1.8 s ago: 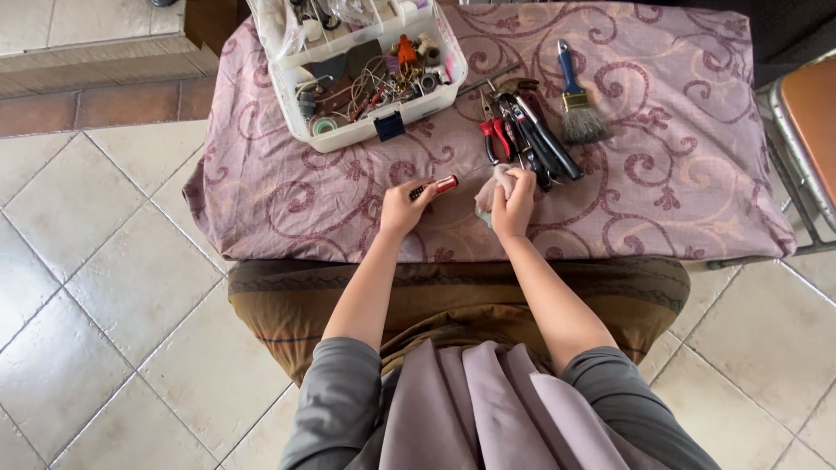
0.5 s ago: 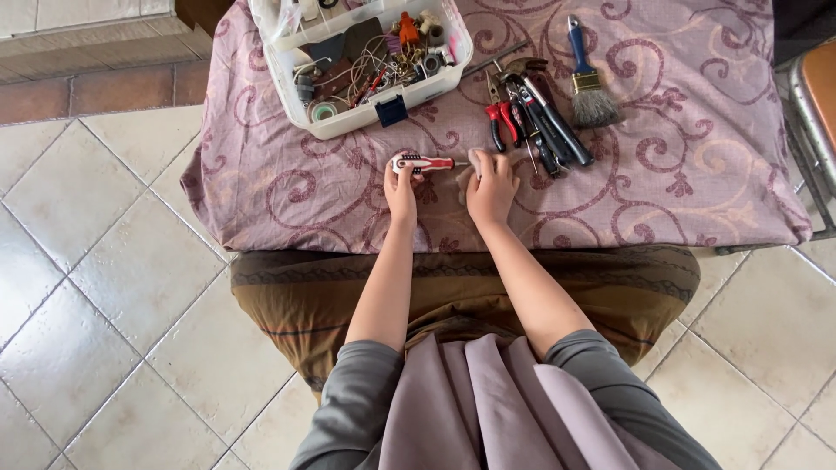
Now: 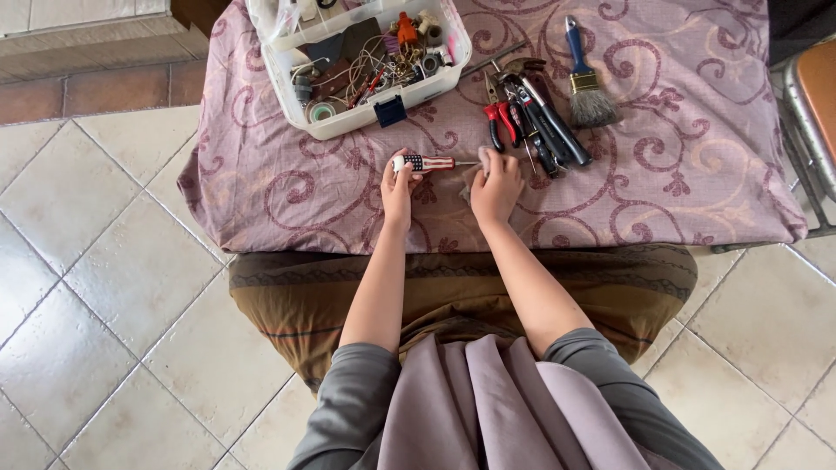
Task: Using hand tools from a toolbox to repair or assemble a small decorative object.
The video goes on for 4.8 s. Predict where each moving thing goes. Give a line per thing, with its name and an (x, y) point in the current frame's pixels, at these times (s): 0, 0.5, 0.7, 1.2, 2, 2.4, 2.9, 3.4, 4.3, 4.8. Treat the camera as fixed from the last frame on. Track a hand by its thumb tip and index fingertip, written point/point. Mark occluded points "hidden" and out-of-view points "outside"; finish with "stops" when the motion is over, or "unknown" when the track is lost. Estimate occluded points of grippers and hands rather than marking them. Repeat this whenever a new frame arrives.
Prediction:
small pinkish-gray cloth: (479, 175) (479, 176) (454, 185) (456, 185) (433, 173) (462, 177) (460, 176) (438, 173) (435, 169) (447, 170)
right hand: (485, 168)/(489, 150) (483, 170)/(491, 152) (451, 184)/(448, 161) (456, 177)/(454, 158) (429, 173)/(423, 157) (471, 163)/(468, 151) (458, 160)/(453, 154) (439, 160)/(431, 150) (435, 167)/(428, 154) (446, 160)/(440, 149)

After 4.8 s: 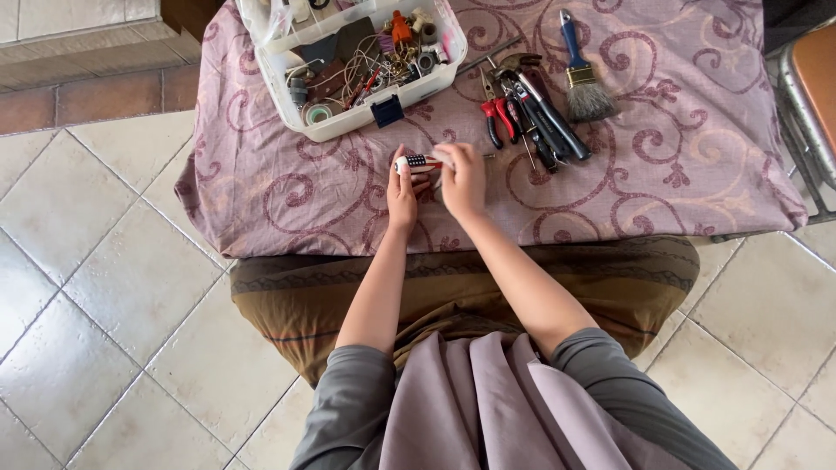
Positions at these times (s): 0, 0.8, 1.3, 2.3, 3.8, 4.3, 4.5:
small pinkish-gray cloth: (444, 167) (434, 168) (479, 171) (452, 180) (457, 185) (441, 166) (452, 184)
left hand: (405, 162)/(410, 146) (401, 163)/(399, 142) (400, 160)/(412, 159) (393, 168)/(403, 155) (403, 138)/(407, 155) (384, 140)/(416, 141) (395, 134)/(408, 149)
right hand: (443, 158)/(437, 146) (430, 162)/(423, 150) (489, 163)/(485, 149) (454, 168)/(449, 156) (454, 162)/(449, 152) (440, 159)/(433, 146) (450, 157)/(443, 148)

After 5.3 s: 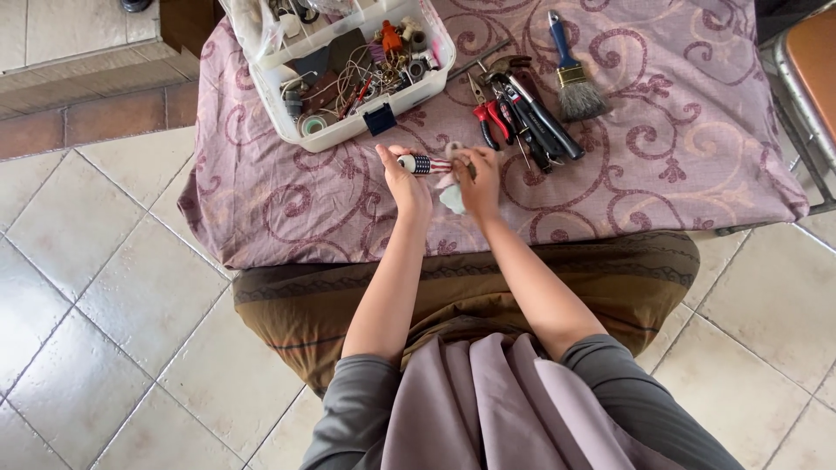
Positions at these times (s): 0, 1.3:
small pinkish-gray cloth: (453, 183) (421, 157)
right hand: (456, 159)/(454, 158) (423, 159)/(418, 157)

